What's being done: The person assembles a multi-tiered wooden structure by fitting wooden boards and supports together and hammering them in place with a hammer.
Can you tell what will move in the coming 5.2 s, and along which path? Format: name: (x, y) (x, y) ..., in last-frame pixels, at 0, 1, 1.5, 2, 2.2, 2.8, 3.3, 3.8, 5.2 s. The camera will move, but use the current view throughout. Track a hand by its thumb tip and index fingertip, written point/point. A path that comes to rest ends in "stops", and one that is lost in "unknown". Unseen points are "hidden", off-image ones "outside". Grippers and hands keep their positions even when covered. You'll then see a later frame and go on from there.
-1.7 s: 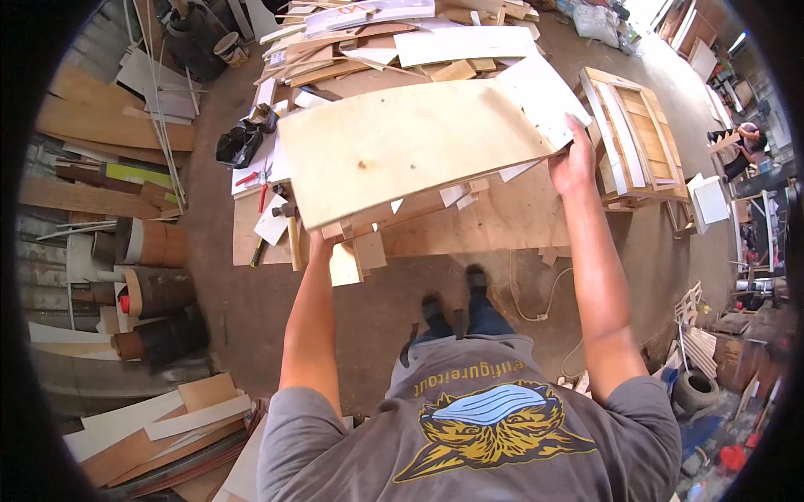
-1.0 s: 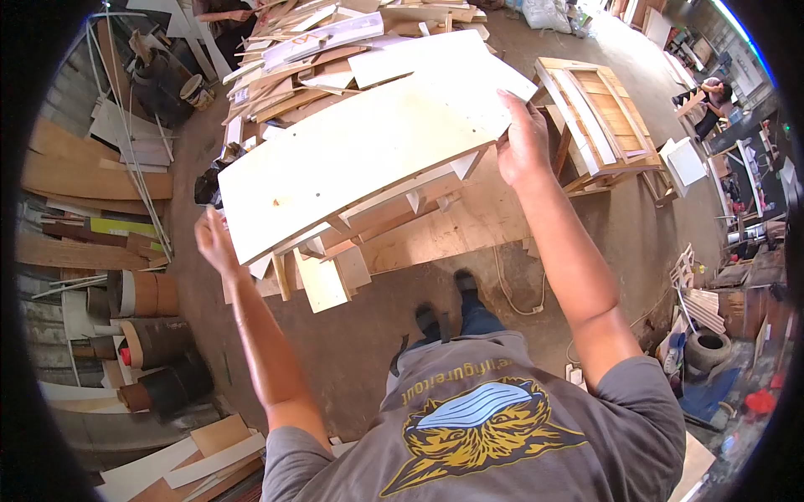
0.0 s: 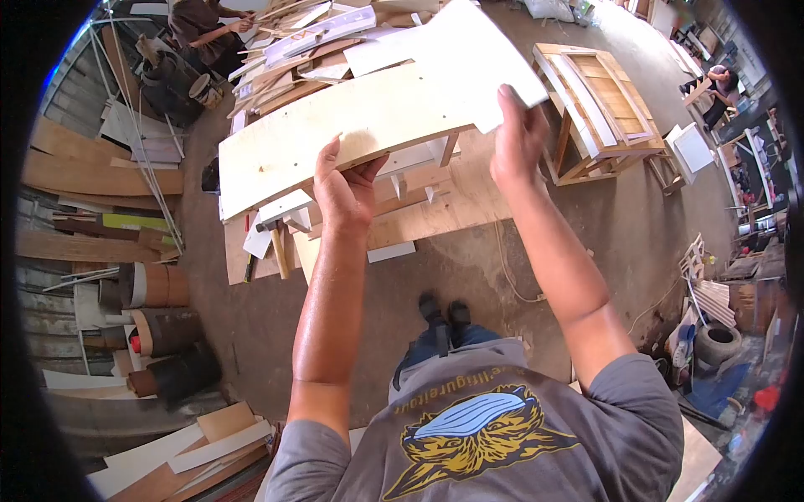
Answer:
multi-tiered wooden shelf structure: (364, 144) (344, 158) (353, 165) (363, 159) (366, 159) (360, 160) (345, 155) (349, 155) (364, 153)
small plywood support piece: (431, 193) (412, 219) (412, 215) (413, 211) stops
left hand: (332, 139)/(347, 133) (287, 143)/(304, 132) (322, 153)/(339, 144) (326, 143)/(341, 134) (330, 143)/(344, 133) (350, 211)/(359, 183) (303, 226)/(309, 228) (307, 221)/(306, 218) (416, 199)/(404, 195)
right hand: (505, 87)/(500, 82) (414, 234)/(420, 224) (402, 218)/(412, 213) (409, 218)/(417, 220) (410, 218)/(418, 217) (448, 167)/(447, 160) (438, 168)/(437, 165) (434, 163)/(432, 160) (432, 179)/(430, 173)

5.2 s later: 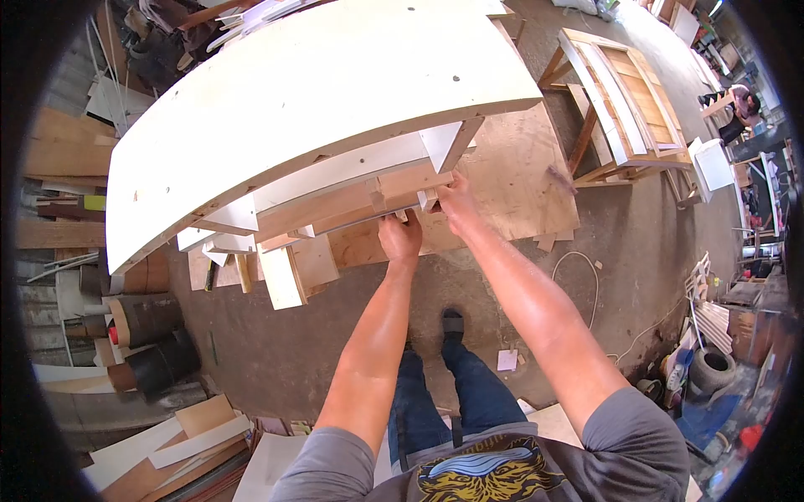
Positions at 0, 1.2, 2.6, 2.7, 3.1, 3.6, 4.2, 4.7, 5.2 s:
multi-tiered wooden shelf structure: (333, 144) (330, 151) (274, 177) stops
yellow-handled hammer: (210, 275) (210, 275) (210, 275) (210, 275) (208, 262) (205, 256) (194, 248) (188, 242) (183, 230)
left hand: (408, 207)/(393, 200) (400, 213)/(386, 208) (230, 301)/(234, 291) (219, 302)/(221, 295) (208, 276)/(195, 264) (198, 264)/(194, 259) (179, 271)/(174, 268) (171, 266)/(167, 262) (164, 253)/(161, 248)
right hand: (433, 182)/(430, 173) (433, 183)/(432, 175) (234, 298)/(238, 288) (229, 297)/(235, 286) (222, 271)/(222, 235) (221, 244)/(222, 221) (185, 220)/(188, 215) (179, 162)/(179, 160) (189, 164)/(191, 160)

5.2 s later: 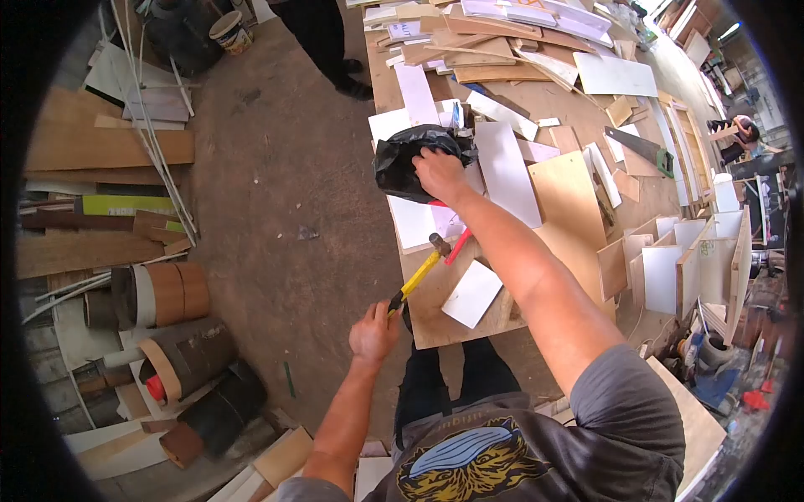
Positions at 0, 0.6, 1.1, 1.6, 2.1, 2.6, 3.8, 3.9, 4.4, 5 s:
yellow-handled hammer: (418, 274) (413, 247) (426, 256) (436, 264) (478, 296) (588, 370) (650, 277) (650, 274) (654, 269) (669, 248)
bunch of small nails: hidden (427, 156) (439, 157) (455, 165) (531, 237) (648, 357) (666, 236) (666, 235) (666, 236) hidden
left hand: (398, 313)/(387, 306) (395, 284)/(382, 277) (409, 294)/(396, 284) (422, 302)/(407, 293) (464, 332)/(453, 324) (578, 400)/(575, 393) (660, 300)/(654, 302) (662, 297)/(656, 299) (668, 289)/(661, 290) (654, 288)/(651, 285)
right hand: (421, 173)/(422, 167) (424, 157)/(424, 156) (436, 155)/(435, 159) (451, 159)/(449, 163) (524, 228)/(520, 233) (640, 354)/(636, 352) (661, 235)/(658, 233) (662, 234)/(658, 232) (671, 257)/(667, 258) (673, 249)/(671, 244)

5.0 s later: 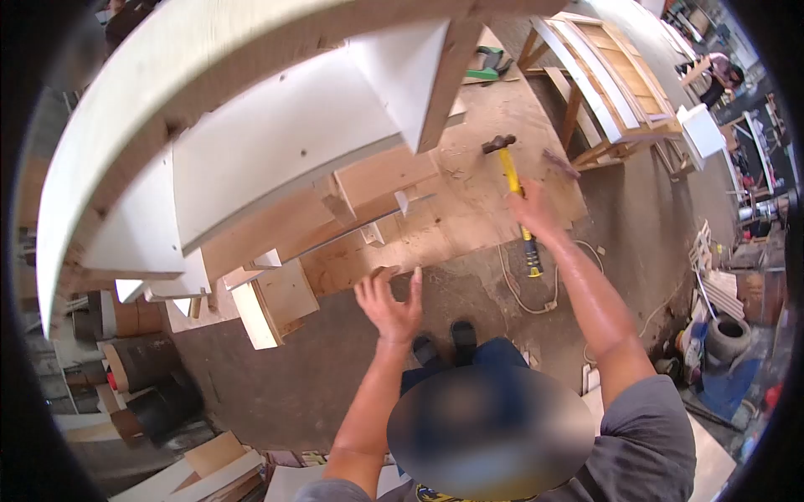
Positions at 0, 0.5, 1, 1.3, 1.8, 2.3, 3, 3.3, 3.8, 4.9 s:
multi-tiered wooden shelf structure: (270, 144) (270, 144) (270, 144) (293, 200) (283, 196) stops
yellow-handled hammer: (516, 195) (508, 180) (513, 189) (515, 195) (519, 204) stops
small plywood support piece: (373, 233) (373, 233) (371, 229) (371, 223) (367, 220) (363, 216) (364, 211) (367, 219) (371, 233) (370, 227)
left hand: (417, 275)/(395, 269) (393, 249)/(352, 234) (393, 250)/(354, 235) (391, 242)/(351, 228) (387, 239)/(352, 222) (381, 236)/(351, 221) (383, 231)/(362, 223) (392, 237)/(364, 227) (374, 253)/(345, 241) (331, 196)/(302, 191)
right hand: (512, 193)/(514, 186) (514, 186)/(520, 164) (429, 223)/(436, 193) (409, 200)/(418, 157) (408, 193)/(404, 180) (415, 190)/(406, 177) (417, 189)/(400, 177) (417, 190)/(405, 176) (418, 193)/(419, 176) (422, 235)/(425, 221)

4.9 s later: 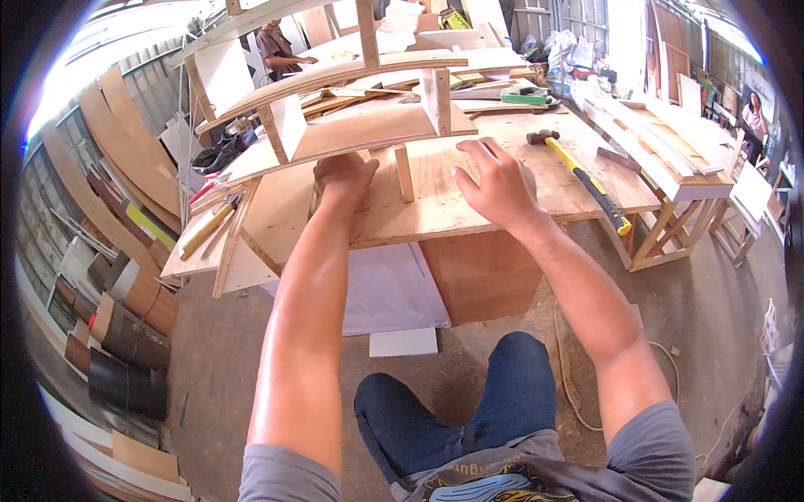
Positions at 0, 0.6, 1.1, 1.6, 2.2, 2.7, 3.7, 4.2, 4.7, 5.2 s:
flat yellowish wood block: (352, 156) (366, 175) (372, 178) (373, 177) (372, 178) (374, 178) (295, 214) (223, 238) stops
left hand: (373, 165)/(348, 159) (382, 195)/(350, 195) (389, 196)/(353, 191) (397, 201)/(358, 188) (398, 187)/(370, 178) (388, 201)/(368, 189) (296, 268)/(271, 252) (217, 246)/(212, 250) (192, 243)/(180, 256) (185, 242)/(166, 239)
right hand: (459, 170)/(463, 148) (448, 163)/(449, 147) (436, 132)/(444, 87) (436, 147)/(414, 109) (436, 143)/(412, 104) (441, 133)/(420, 121) stops

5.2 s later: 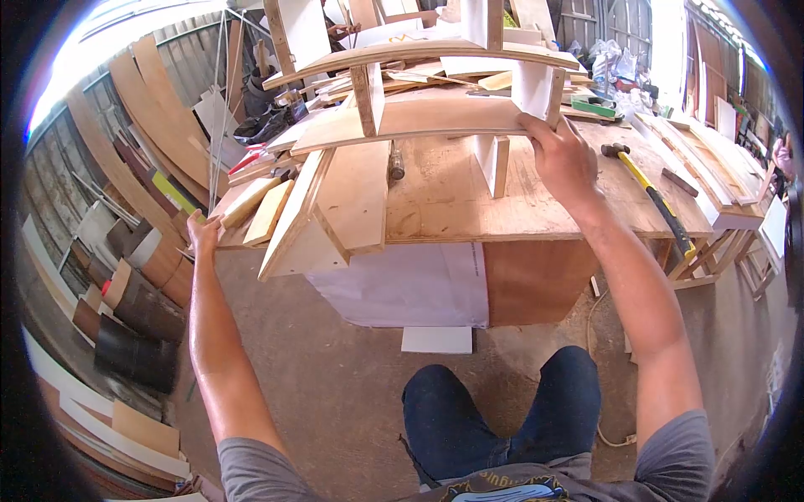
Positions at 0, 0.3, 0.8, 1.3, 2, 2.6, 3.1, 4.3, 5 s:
multi-tiered wooden shelf structure: (415, 60) (415, 56) (407, 58) (411, 57) (420, 59) (423, 52) (421, 54) (426, 58) (431, 56)
small white-faced board: (232, 201) (232, 201) (237, 199) (237, 189) (403, 210) (429, 194) (411, 172) (381, 190) (381, 190)
small plywood support piece: (492, 164) (492, 164) (492, 164) (492, 164) (492, 164) (492, 164) (492, 164) (492, 150) (502, 149)
left hand: (220, 215)/(198, 210) (226, 218)/(219, 220) (229, 204)/(224, 208) (223, 196)/(209, 193) (393, 246)/(357, 230) (432, 211)/(407, 195) (419, 180)/(394, 164) (506, 164)/(485, 156) (511, 161)/(488, 145)

